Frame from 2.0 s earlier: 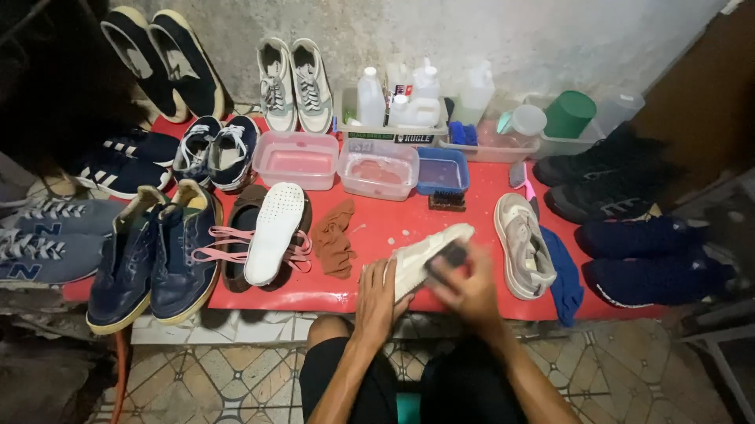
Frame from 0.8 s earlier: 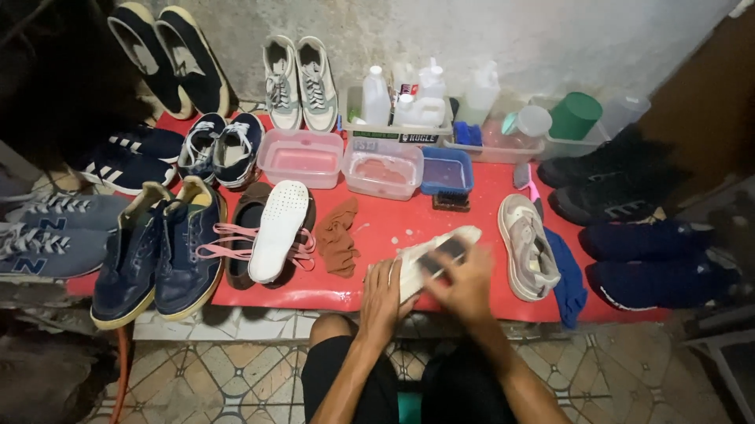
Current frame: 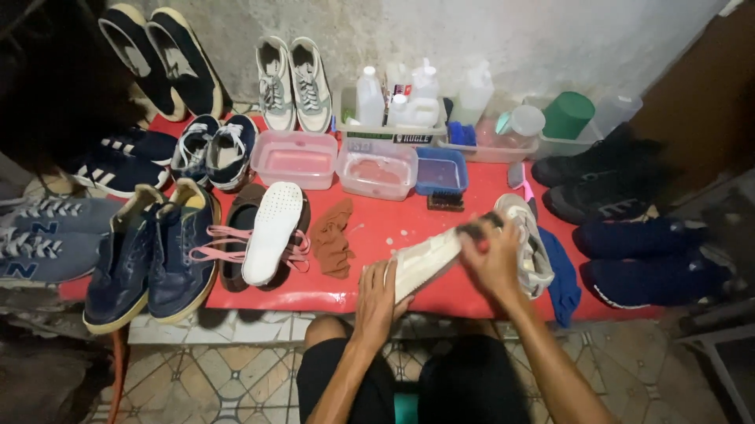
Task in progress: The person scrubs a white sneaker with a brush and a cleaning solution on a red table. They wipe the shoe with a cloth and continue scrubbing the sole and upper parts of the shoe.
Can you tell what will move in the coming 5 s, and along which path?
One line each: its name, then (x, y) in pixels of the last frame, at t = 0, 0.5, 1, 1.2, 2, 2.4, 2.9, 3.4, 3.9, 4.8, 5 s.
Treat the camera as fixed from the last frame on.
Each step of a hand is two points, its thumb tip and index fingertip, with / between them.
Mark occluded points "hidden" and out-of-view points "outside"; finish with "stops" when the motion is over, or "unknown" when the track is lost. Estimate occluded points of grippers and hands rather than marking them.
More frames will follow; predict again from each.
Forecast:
black scrub brush: (479, 227) (480, 240) (467, 243) (487, 230) (371, 224) (389, 234) stops
brown cloth: (332, 238) (332, 238) (332, 238) (332, 238) (332, 238) (327, 246) (450, 223) (468, 240) (456, 244) (412, 268) (437, 275)
right hand: (460, 238)/(470, 220) (467, 257)/(475, 235) (450, 263)/(454, 240) (469, 239)/(478, 224) (368, 244)/(379, 235) (336, 256)/(326, 230) (458, 231)/(471, 209) (478, 245)/(468, 232) (440, 268)/(435, 254) (426, 292)/(416, 286) (465, 285)/(470, 261)

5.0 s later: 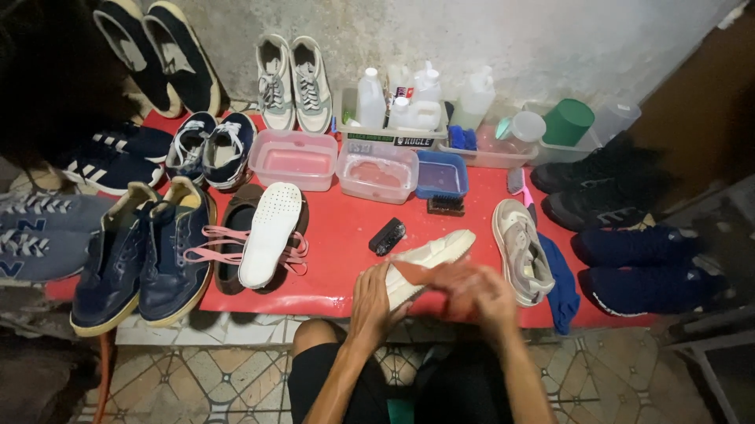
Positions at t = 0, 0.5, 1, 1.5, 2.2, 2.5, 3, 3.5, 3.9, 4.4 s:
white sneaker: (425, 261) (411, 273) (411, 269) (415, 266) (431, 270) (421, 274) (421, 276) (429, 272) (426, 276) (440, 264)
brown cloth: (434, 280) (441, 248) (426, 265) (412, 260) (415, 271) (449, 242) (449, 253) (478, 256) (467, 253) (424, 266)
left hand: (412, 305)/(388, 261) (410, 304)/(386, 262) (404, 307)/(387, 265) (406, 302)/(384, 265) (408, 308)/(397, 275) stops
right hand: (462, 291)/(467, 267) (439, 267)/(442, 236) (423, 289)/(414, 278) (412, 296)/(408, 283) (416, 311)/(412, 296) (452, 272)/(442, 268) (456, 276)/(452, 255) (487, 246)/(472, 236) (475, 269)/(460, 245) (409, 300)/(406, 286)

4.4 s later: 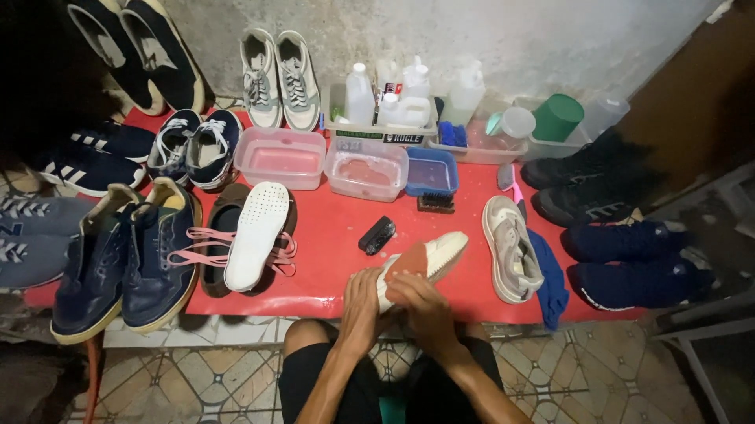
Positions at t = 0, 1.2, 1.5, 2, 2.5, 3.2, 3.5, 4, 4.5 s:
white sneaker: (425, 261) (416, 278) (413, 282) (418, 269) (416, 264) (410, 270) (404, 276) (417, 276) (420, 273)
black scrub brush: (376, 234) (376, 234) (376, 234) (376, 234) (376, 234) (363, 234) (396, 222) (479, 286) (491, 294)
brown cloth: (408, 265) (467, 256) (464, 253) (418, 265) (367, 197) (317, 244) stops
left hand: (396, 313)/(381, 269) (395, 318)/(383, 280) (400, 317)/(389, 282) (398, 310)/(385, 273) (389, 311)/(376, 275) (395, 305)/(382, 268) (392, 317)/(379, 260) (439, 316)/(384, 290) (423, 307)/(399, 290)
right hand: (394, 300)/(390, 286) (470, 252)/(458, 244) (463, 270)/(446, 252) (410, 292)/(398, 277) (356, 221)/(349, 199) (354, 248)/(368, 232) (385, 225)/(401, 214) (509, 287)/(494, 301) (529, 295)/(510, 287)

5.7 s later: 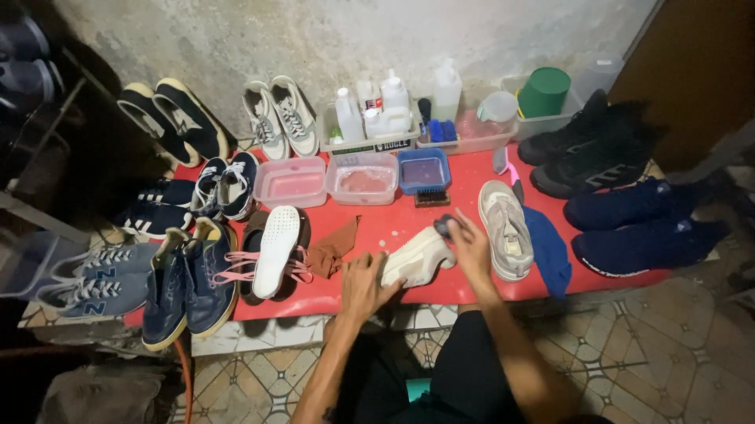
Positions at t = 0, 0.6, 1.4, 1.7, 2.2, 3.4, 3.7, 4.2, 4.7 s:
white sneaker: (415, 259) (405, 267) (400, 267) (400, 267) (409, 261) (403, 263) (403, 262) (401, 269) (409, 257)
black scrub brush: (448, 226) (416, 241) (416, 239) (417, 241) (441, 230) (426, 232) (431, 232) (413, 249) (439, 231)
left hand: (402, 283)/(385, 258) (406, 281)/(389, 262) (404, 280)/(384, 264) (404, 281)/(384, 266) (404, 281)/(383, 267) (404, 281)/(379, 243) (402, 279)/(377, 242) (404, 283)/(387, 259) (402, 282)/(386, 263)
right hand: (447, 223)/(455, 210) (402, 263)/(405, 236) (400, 255)/(405, 233) (398, 261)/(419, 217) (424, 235)/(436, 219) (407, 245)/(414, 225) (413, 248)/(420, 230) (396, 266)/(400, 246) (428, 241)/(436, 227)

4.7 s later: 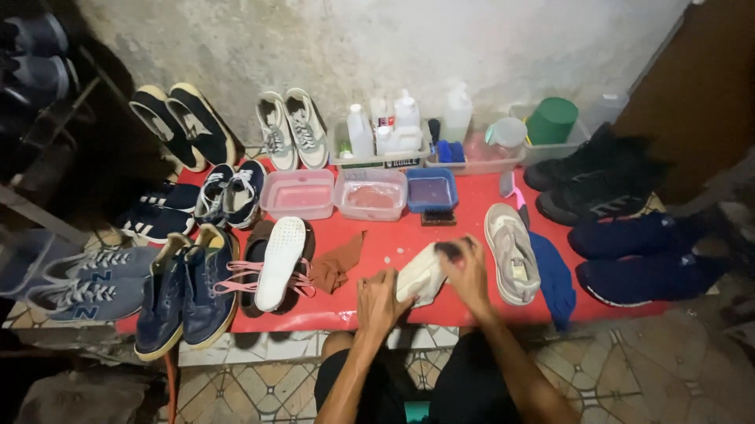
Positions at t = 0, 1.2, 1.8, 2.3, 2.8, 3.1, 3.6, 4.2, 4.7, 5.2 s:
white sneaker: (420, 274) (406, 284) (409, 285) (416, 277) (406, 284) (412, 288) (417, 283) (416, 283) (408, 291) (414, 280)
black scrub brush: (449, 250) (424, 260) (414, 266) (451, 239) (426, 261) (427, 267) (449, 250) (449, 250) (426, 265) (448, 251)
right hand: (438, 259)/(447, 245) (412, 281)/(413, 256) (400, 288)/(404, 264) (430, 249)/(442, 231) (415, 282)/(417, 258) (417, 286)/(418, 266) (431, 256)/(442, 238) (434, 255)/(445, 237) (415, 284)/(413, 262) (435, 252)/(449, 239)

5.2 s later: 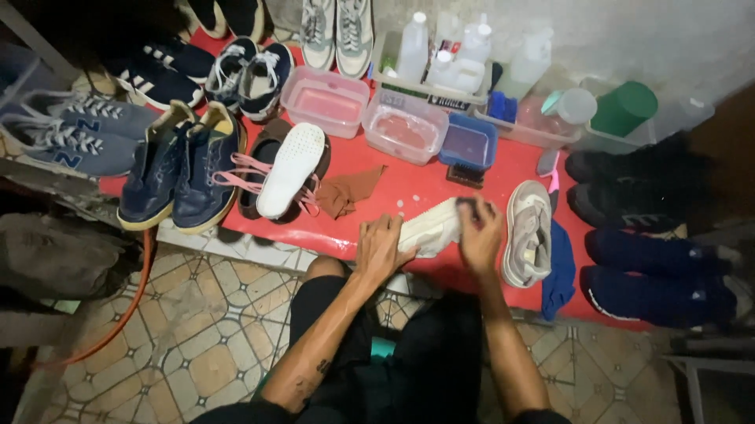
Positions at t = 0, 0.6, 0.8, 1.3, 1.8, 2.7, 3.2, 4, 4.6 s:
white sneaker: (429, 230) (430, 227) (419, 233) (419, 236) (423, 235) (414, 235) (426, 228) (433, 231) (420, 235)
black scrub brush: (471, 208) (469, 201) (448, 210) (443, 212) (459, 208) (437, 217) (469, 207) (424, 227) (448, 216)
right hand: (458, 206)/(474, 197) (458, 200)/(469, 187) (429, 226)/(435, 203) (423, 224)/(428, 204) (433, 217)/(446, 200) (419, 238)/(424, 212) (445, 213)/(458, 196) (406, 244)/(411, 222) (427, 227)/(432, 206)

